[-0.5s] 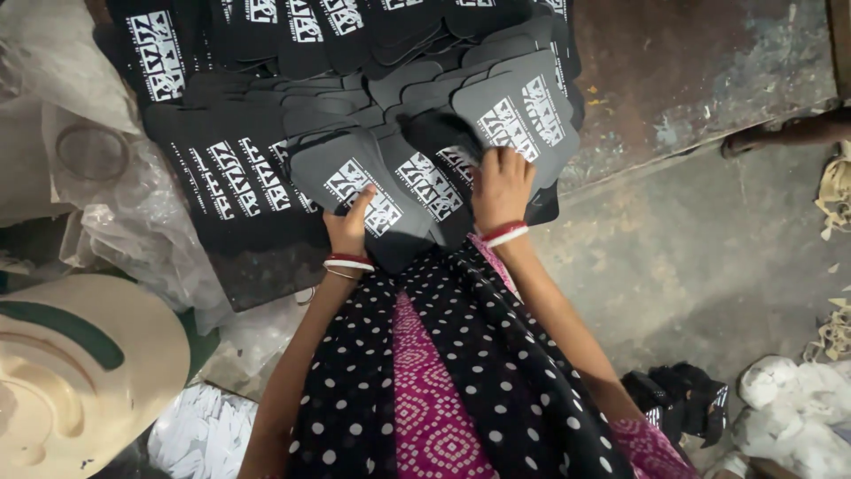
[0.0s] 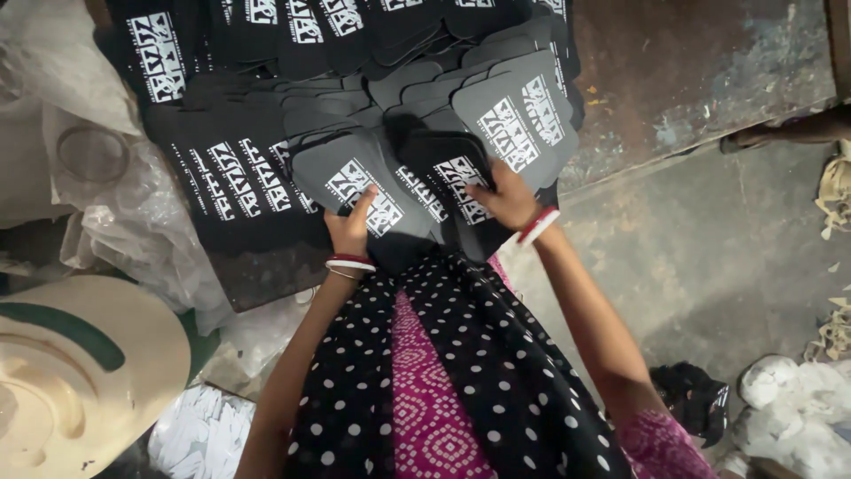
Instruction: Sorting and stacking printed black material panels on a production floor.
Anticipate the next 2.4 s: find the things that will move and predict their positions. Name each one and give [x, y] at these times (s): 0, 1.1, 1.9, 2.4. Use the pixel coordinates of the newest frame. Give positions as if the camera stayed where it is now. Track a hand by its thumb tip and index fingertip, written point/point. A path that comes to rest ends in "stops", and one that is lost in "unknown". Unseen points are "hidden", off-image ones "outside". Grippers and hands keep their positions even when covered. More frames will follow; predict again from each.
black panel with white print: [463, 189] [455, 176] [453, 166] [453, 166]
black panel with white print: [519, 125] [519, 125] [519, 125] [552, 123]
right hand: [470, 191]/[477, 175] [468, 178]/[479, 153] [514, 168]/[519, 147] [546, 120]/[570, 94]

